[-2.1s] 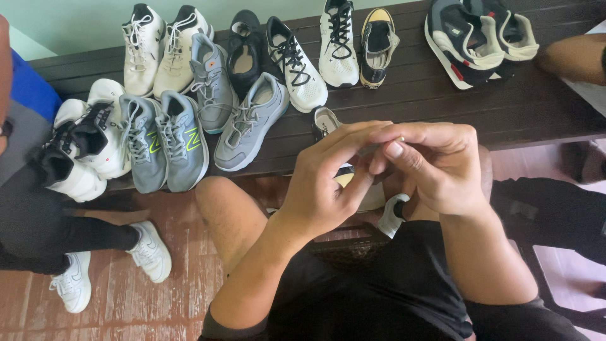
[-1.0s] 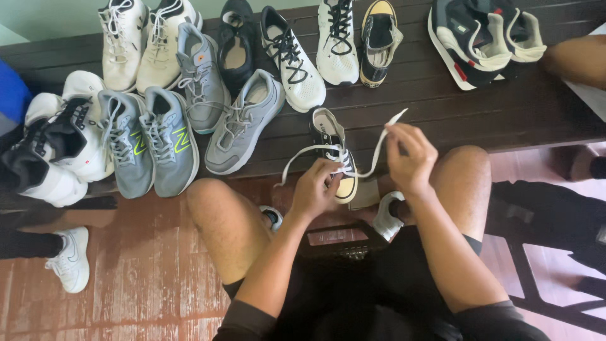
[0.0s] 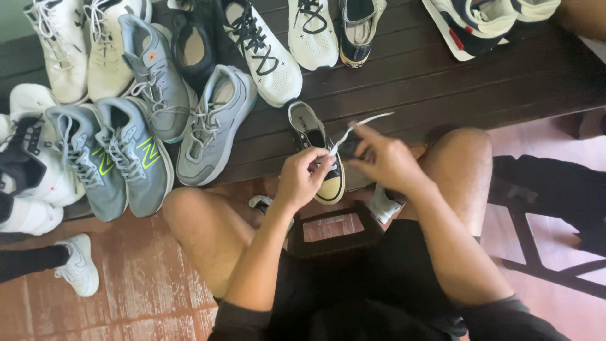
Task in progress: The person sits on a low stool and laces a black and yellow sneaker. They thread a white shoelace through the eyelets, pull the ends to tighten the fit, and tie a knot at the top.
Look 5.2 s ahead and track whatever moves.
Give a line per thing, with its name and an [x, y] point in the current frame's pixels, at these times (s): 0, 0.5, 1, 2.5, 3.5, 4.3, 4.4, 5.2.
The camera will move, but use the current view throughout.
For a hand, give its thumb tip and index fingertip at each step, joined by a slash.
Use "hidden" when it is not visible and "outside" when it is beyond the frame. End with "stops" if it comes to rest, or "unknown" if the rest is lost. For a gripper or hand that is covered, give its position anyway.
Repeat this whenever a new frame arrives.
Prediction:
black and yellow canvas sneaker: [317, 152] [318, 156] [316, 157] [317, 155] [318, 166] [316, 158] [314, 160] [308, 159]
white shoelace: [337, 147] [323, 165] [323, 159] [326, 155] [333, 178] [320, 157] [313, 161] [326, 161]
left hand: [335, 160]/[334, 158] [291, 196]/[290, 197] [303, 148]/[302, 138] [319, 142]/[320, 138] [309, 172]/[308, 153] [300, 161]/[307, 154] [288, 170]/[296, 159] [301, 166]/[305, 160]
right hand: [355, 165]/[355, 127] [366, 126]/[363, 120] [331, 135]/[331, 134] [324, 136]/[327, 135] [333, 150]/[328, 145] [330, 146]/[324, 131] [322, 150]/[311, 140] [379, 162]/[373, 180]

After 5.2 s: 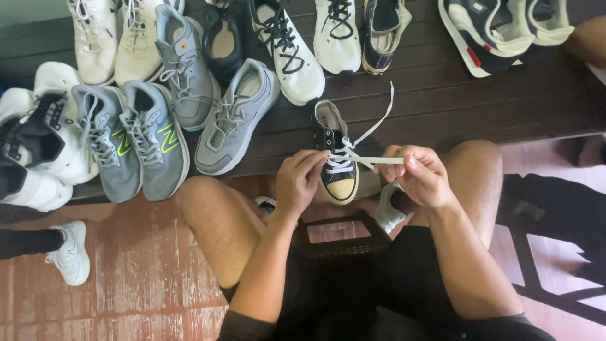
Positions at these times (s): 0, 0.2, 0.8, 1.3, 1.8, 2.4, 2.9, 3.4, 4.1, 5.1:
black and yellow canvas sneaker: [335, 152] [336, 148] [336, 153] [331, 149] [336, 156] [338, 158] [342, 156] [342, 153] [338, 155] [374, 169]
white shoelace: [352, 155] [358, 153] [338, 159] [336, 157] [347, 143] [358, 143] [358, 140] [356, 145] [340, 162] [359, 162]
left hand: [325, 159]/[330, 154] [345, 165]/[350, 156] [321, 142]/[321, 138] [329, 143]/[329, 140] [320, 136]/[326, 130] [320, 152]/[328, 144] [326, 159]/[323, 157] [333, 152]/[322, 161] [318, 145]/[329, 145] [336, 139]/[341, 126]
right hand: [407, 159]/[398, 177] [422, 155]/[410, 172] [342, 139]/[341, 133] [337, 146]/[332, 141] [385, 125]/[380, 129] [471, 124]/[468, 130] [459, 117]/[454, 118] [438, 144]/[426, 150] [346, 152]/[349, 140] [405, 141]/[394, 134]

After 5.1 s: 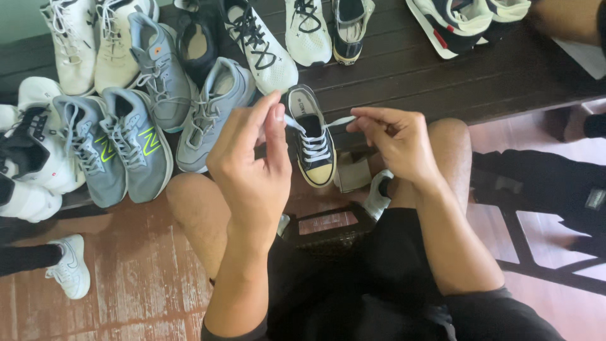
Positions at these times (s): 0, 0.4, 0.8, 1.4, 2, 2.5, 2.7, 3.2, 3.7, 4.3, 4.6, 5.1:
black and yellow canvas sneaker: [312, 137] [312, 137] [312, 137] [312, 137] [320, 138] [334, 136] [337, 135] [341, 137] [325, 143] stops
white shoelace: [313, 138] [323, 146] [319, 138] [323, 136] [335, 129] [354, 122] [359, 121] [335, 150] [321, 142] [344, 127] [320, 132] [322, 141]
left hand: [274, 111]/[280, 99] [333, 183]/[352, 154] [330, 163]/[336, 151] [255, 141]/[241, 134] [320, 151]/[312, 136] [331, 130]/[340, 118] [336, 127]/[345, 118] [338, 124]/[344, 121] [315, 138]/[327, 130] [331, 139]/[334, 138] [356, 143]/[360, 142] [302, 160]/[299, 159]
right hand: [362, 118]/[352, 113] [385, 159]/[361, 153] [337, 170]/[339, 122] [422, 99]/[428, 94] [481, 85]/[482, 78] [486, 78]/[488, 69] [494, 79]/[495, 71] [350, 148]/[343, 116] [320, 159]/[325, 153] [454, 83]/[422, 77] [353, 143]/[347, 146] [339, 115]/[336, 110]

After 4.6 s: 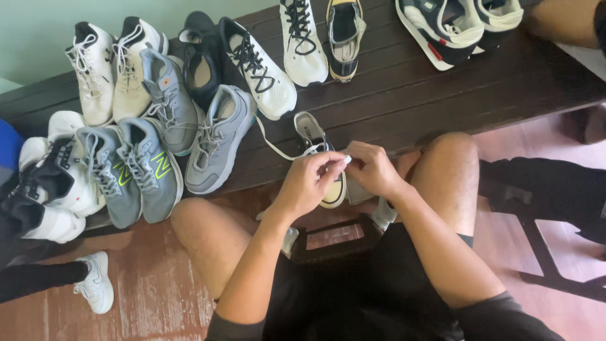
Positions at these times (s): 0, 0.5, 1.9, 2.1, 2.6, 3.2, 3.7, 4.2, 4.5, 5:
black and yellow canvas sneaker: [319, 158] [319, 158] [319, 164] [319, 168] [306, 176] [303, 189] [293, 161] [317, 159] [312, 158] [314, 154]
white shoelace: [312, 152] [318, 158] [319, 167] [312, 162] [291, 171] [295, 179] [260, 187] [324, 160] [315, 157] [298, 148]
left hand: [344, 162]/[349, 160] [298, 178]/[296, 177] [303, 139]/[304, 139] [289, 124]/[291, 126] [240, 132]/[245, 124] [281, 132]/[287, 130] [356, 204]/[362, 200] [308, 171]/[309, 159] [309, 166]/[305, 155] [227, 140]/[237, 142]
right hand: [347, 160]/[340, 163] [334, 132]/[331, 128] [327, 143]/[312, 131] [333, 146]/[308, 139] [323, 180]/[317, 157] [305, 187]/[301, 173] [307, 162]/[303, 151] [332, 140]/[329, 142] [311, 166]/[324, 141] [334, 134]/[332, 149]

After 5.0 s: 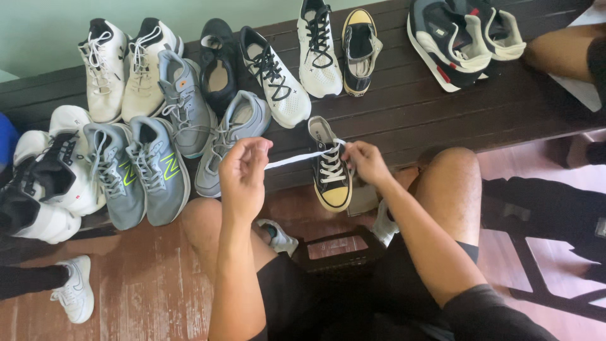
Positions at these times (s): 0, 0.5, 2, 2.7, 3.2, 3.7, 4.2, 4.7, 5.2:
white shoelace: [320, 156] [325, 166] [329, 167] [329, 166] [331, 167] [331, 164] [341, 148] stops
left hand: [262, 142]/[270, 145] [286, 188]/[288, 177] [307, 158]/[314, 150] [310, 154]/[313, 147] [315, 153]/[320, 138] [323, 150]/[326, 145] [319, 149]/[321, 144] [321, 156]/[323, 152] [319, 155]/[327, 145]
right hand: [349, 146]/[346, 160] [332, 161]/[327, 150] [335, 146]/[323, 136] [326, 150]/[320, 147] [326, 152]/[321, 145] [333, 149]/[332, 147] [419, 107]/[413, 108] stops

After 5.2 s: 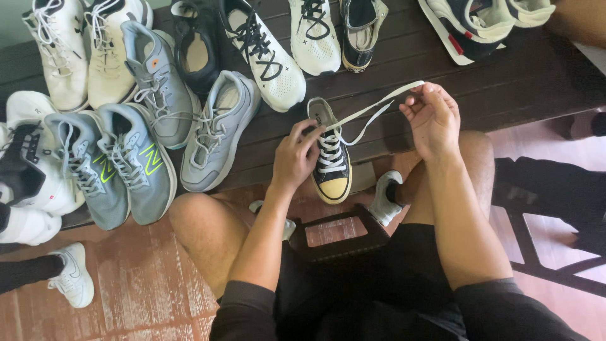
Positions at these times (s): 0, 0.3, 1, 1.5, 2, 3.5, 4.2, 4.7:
white shoelace: [339, 135] [338, 135] [336, 136] [344, 130] [329, 154] [333, 162] [330, 157] [327, 163]
left hand: [314, 141]/[323, 130] [317, 138]/[319, 138] [317, 138]/[315, 140] [323, 152]/[321, 129] [305, 150]/[313, 143] [337, 204]/[339, 205] [332, 191]/[322, 182] [334, 188]/[338, 181]
right hand: [427, 88]/[420, 90] [425, 88]/[417, 91] [422, 90]/[413, 93] [471, 87]/[459, 88] [342, 146]/[345, 130] [329, 203]/[325, 202] [332, 184]/[330, 180] [333, 191]/[337, 189]

